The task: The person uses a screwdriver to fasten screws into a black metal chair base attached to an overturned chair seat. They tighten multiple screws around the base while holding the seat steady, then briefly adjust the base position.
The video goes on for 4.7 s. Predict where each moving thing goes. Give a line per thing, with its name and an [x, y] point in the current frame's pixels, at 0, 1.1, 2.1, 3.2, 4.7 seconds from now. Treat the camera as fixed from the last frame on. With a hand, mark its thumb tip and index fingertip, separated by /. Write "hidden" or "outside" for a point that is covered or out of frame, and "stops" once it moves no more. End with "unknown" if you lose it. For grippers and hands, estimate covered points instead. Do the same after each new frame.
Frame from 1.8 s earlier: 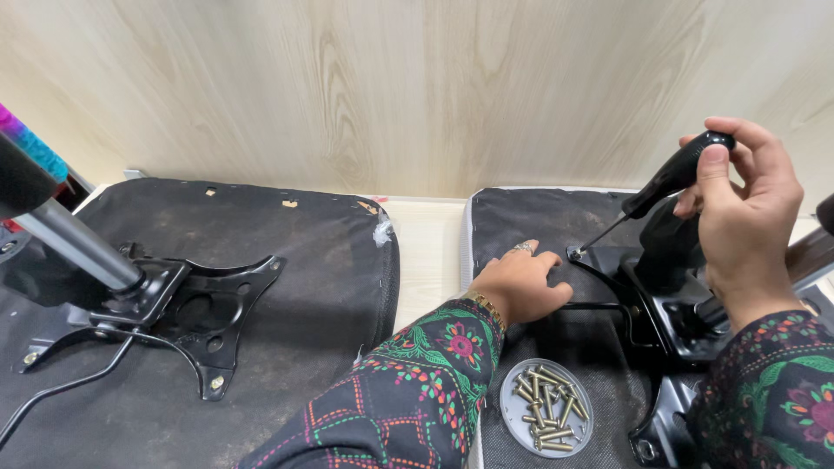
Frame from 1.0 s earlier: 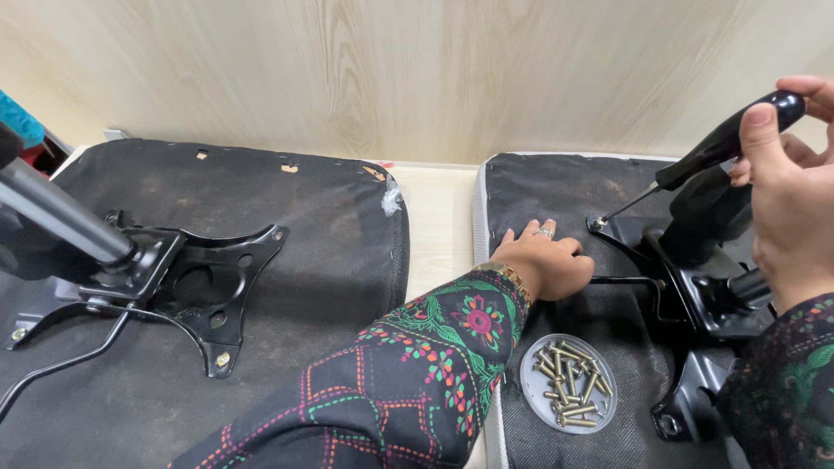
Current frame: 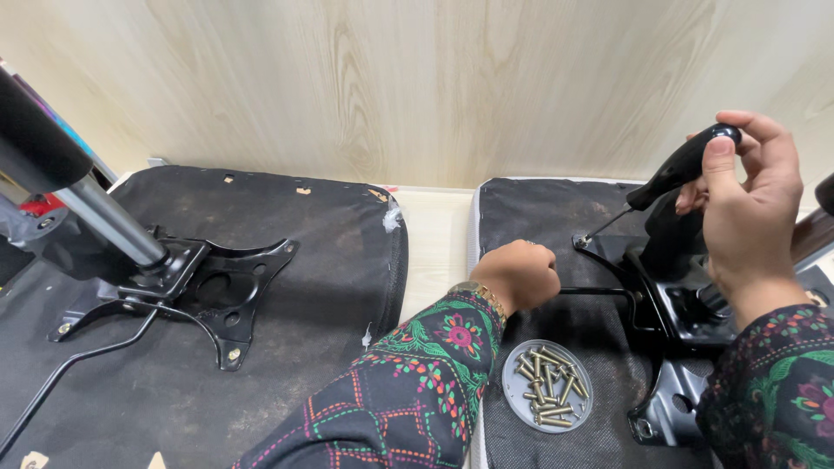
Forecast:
black-handled screwdriver: [658, 185] [664, 195] [645, 186] [639, 183] [638, 182]
brass screw: [582, 242] [593, 246] stops
right hand: [716, 140]/[723, 121] [688, 160]/[717, 138] [656, 144]/[681, 146] [659, 147]/[670, 115] [668, 123]/[675, 94]

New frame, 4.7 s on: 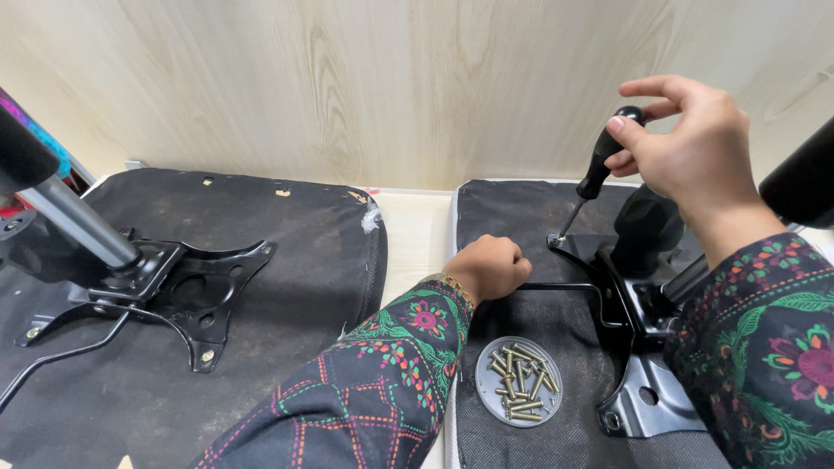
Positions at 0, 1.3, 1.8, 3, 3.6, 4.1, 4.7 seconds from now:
right hand: [618, 121]/[625, 94] [614, 128]/[624, 108] [614, 131]/[628, 104] [600, 128]/[625, 105] [600, 131]/[617, 113] [601, 135]/[628, 117] [595, 131]/[611, 108]

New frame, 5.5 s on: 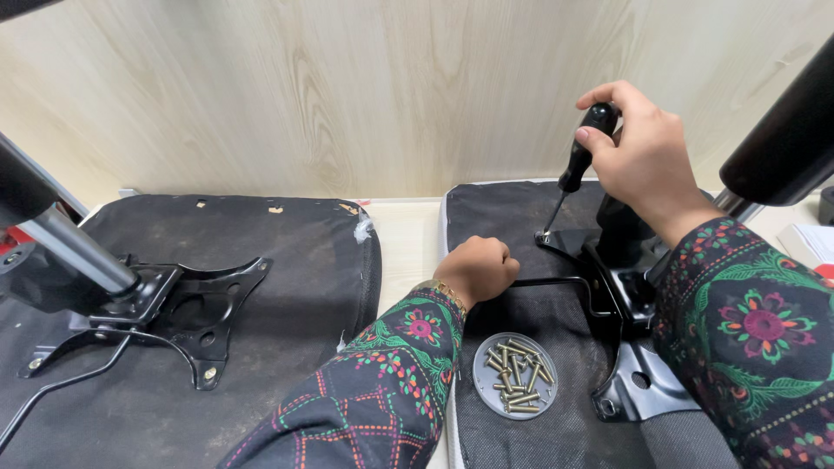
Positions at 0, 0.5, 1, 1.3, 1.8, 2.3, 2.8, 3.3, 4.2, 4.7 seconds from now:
black-handled screwdriver: [575, 171] [574, 172] [559, 187] [561, 187] [569, 193] [624, 194] [659, 197] [672, 192] [741, 227] [817, 438]
brass screw: [543, 237] [543, 238] [543, 239] [544, 238] [555, 237] [555, 237] hidden hidden [593, 286] hidden
left hand: [509, 261]/[506, 267] [508, 261]/[507, 268] [508, 260]/[508, 265] [506, 261]/[504, 266] [502, 258]/[504, 243] [516, 255]/[512, 245] [573, 243]/[571, 236] [580, 244]/[564, 223] [589, 277]/[584, 269] [553, 362]/[544, 349]
right hand: [583, 134]/[587, 110] [581, 137]/[569, 102] [557, 158]/[563, 117] [571, 161]/[574, 119] [567, 168]/[561, 127] [634, 169]/[653, 124] [671, 190]/[694, 143] [682, 181]/[721, 141] outside [762, 302]/[775, 267]

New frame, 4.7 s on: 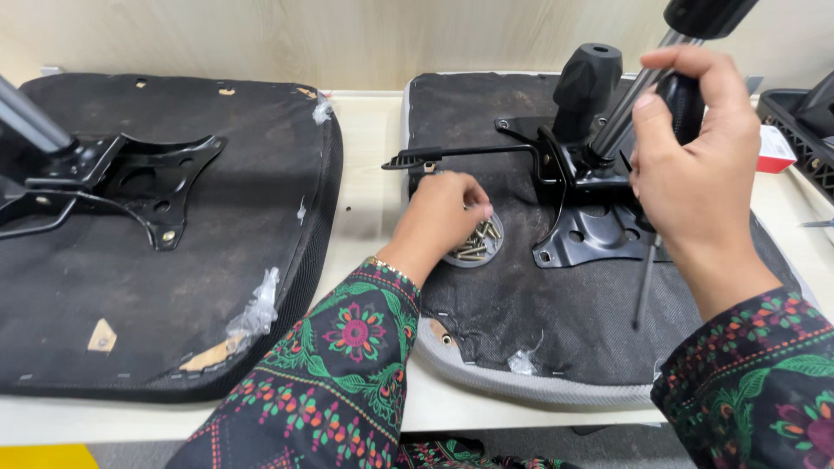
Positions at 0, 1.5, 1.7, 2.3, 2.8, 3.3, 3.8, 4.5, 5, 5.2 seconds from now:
black-handled screwdriver: [662, 202] [683, 123] [683, 123] [641, 145] [594, 164] [561, 186] [541, 172] [649, 232] [631, 203] [625, 206]
black metal chair base with gas cylinder: [594, 159] [601, 142] [599, 135] [594, 126] [595, 131] [597, 147] [597, 147] [595, 140] [610, 140] [601, 145]
left hand: [488, 211]/[481, 202] [546, 134]/[536, 141] [537, 133]/[538, 137] [504, 160]/[515, 109] [513, 176]/[528, 142] [464, 195]/[462, 186] [436, 158]/[444, 153] [560, 166]/[569, 149] [555, 167]/[564, 147] [544, 169]/[557, 153]
right hand: [638, 97]/[651, 65] [631, 80]/[666, 79] [629, 80]/[659, 80] [602, 121]/[662, 68] [557, 150]/[594, 113] [471, 189]/[452, 139] [484, 166]/[495, 132] [598, 186]/[634, 186] [562, 175]/[645, 132] [567, 186]/[637, 150]

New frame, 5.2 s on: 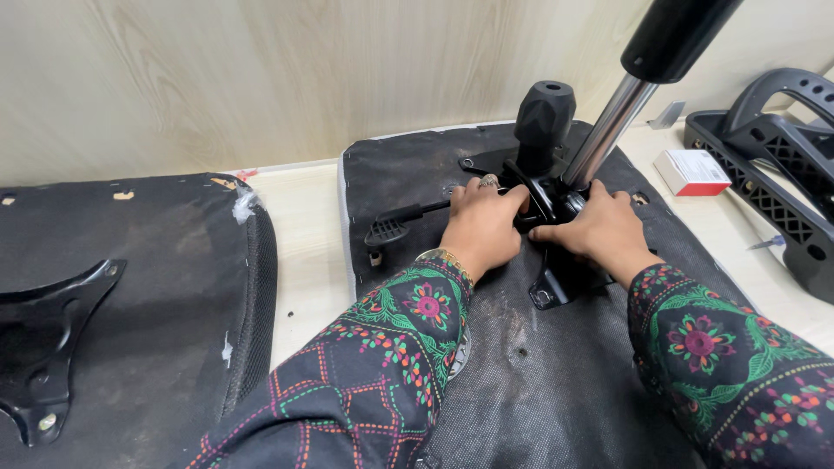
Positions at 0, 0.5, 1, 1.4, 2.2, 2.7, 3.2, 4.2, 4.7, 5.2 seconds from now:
black-handled screwdriver: [599, 250] [602, 252] [602, 265] [603, 277] [605, 283] [637, 317] [631, 333] [672, 300] [600, 274] [559, 261]
black metal chair base with gas cylinder: [564, 193] [560, 197] [556, 216] [557, 224] [556, 224] [559, 225] [552, 226] [548, 233] [537, 232] [529, 229]
left hand: [509, 226]/[519, 207] [487, 223]/[494, 204] [501, 224]/[491, 220] [512, 253]/[483, 227] [510, 250]/[481, 233] [497, 272]/[488, 211] [522, 326]/[479, 197] [522, 330]/[479, 206] stops
right hand: [535, 238]/[596, 188] [536, 243]/[601, 198] [533, 262]/[601, 220] [527, 275]/[599, 226] [522, 278]/[599, 220] [554, 292]/[604, 250] [560, 292]/[603, 250] [594, 246]/[634, 246] [666, 190]/[664, 205] [562, 163]/[581, 177]

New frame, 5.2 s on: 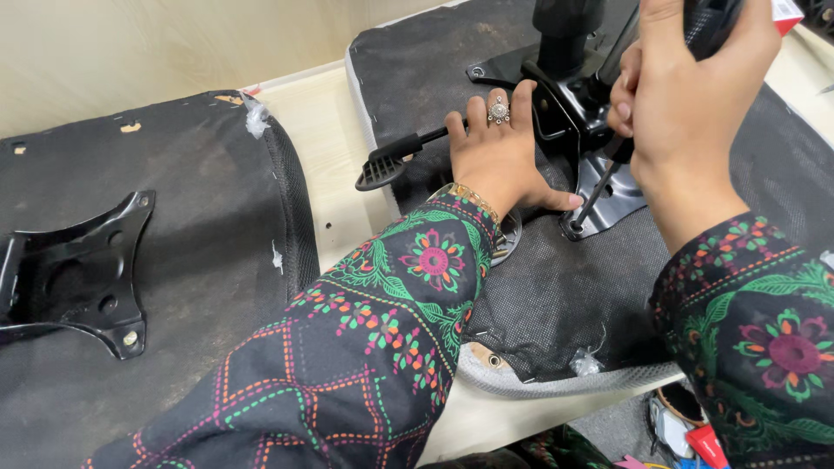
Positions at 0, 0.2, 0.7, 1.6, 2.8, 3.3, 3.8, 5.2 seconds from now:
black-handled screwdriver: [641, 124] [626, 133] [677, 124] [705, 162] [739, 218] [800, 201] [817, 185] [687, 107]
black metal chair base with gas cylinder: [594, 94] [591, 96] [602, 94] [616, 96] [606, 77] [664, 114] [646, 125] [618, 102]
left hand: [576, 213]/[518, 79] [577, 212]/[519, 78] [577, 211]/[520, 78] [589, 214]/[532, 79] [675, 205]/[673, 135] [727, 168]/[721, 148] [757, 138]/[716, 155] [668, 57]/[641, 67]
right hand: outside/[678, 2] [645, 2]/[655, 26] outside/[738, 40] [629, 140]/[663, 87] [670, 212]/[682, 154] [757, 170]/[762, 139] [745, 166]/[746, 155] [637, 83]/[622, 67]

